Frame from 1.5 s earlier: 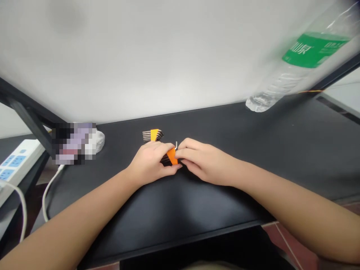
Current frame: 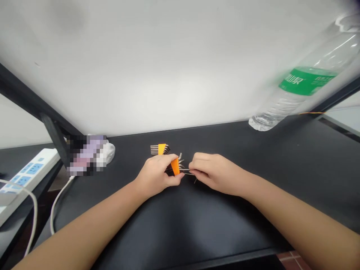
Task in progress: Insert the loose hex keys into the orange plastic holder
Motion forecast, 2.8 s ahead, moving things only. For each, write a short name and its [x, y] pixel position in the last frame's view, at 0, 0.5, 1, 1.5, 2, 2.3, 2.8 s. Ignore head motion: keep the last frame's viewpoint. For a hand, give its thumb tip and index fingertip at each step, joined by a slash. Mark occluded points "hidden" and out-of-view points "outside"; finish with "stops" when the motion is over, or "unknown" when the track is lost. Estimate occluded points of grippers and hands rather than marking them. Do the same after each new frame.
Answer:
small silver hex key: [190, 174] [190, 174] [190, 174] [190, 173] [185, 166] [185, 167] [185, 170]
right hand: [195, 171]/[194, 175] [189, 172]/[185, 174] [188, 171]/[185, 176] [199, 175]/[200, 177] [194, 169]/[191, 173] [195, 170]/[188, 172] [198, 172]/[190, 175]

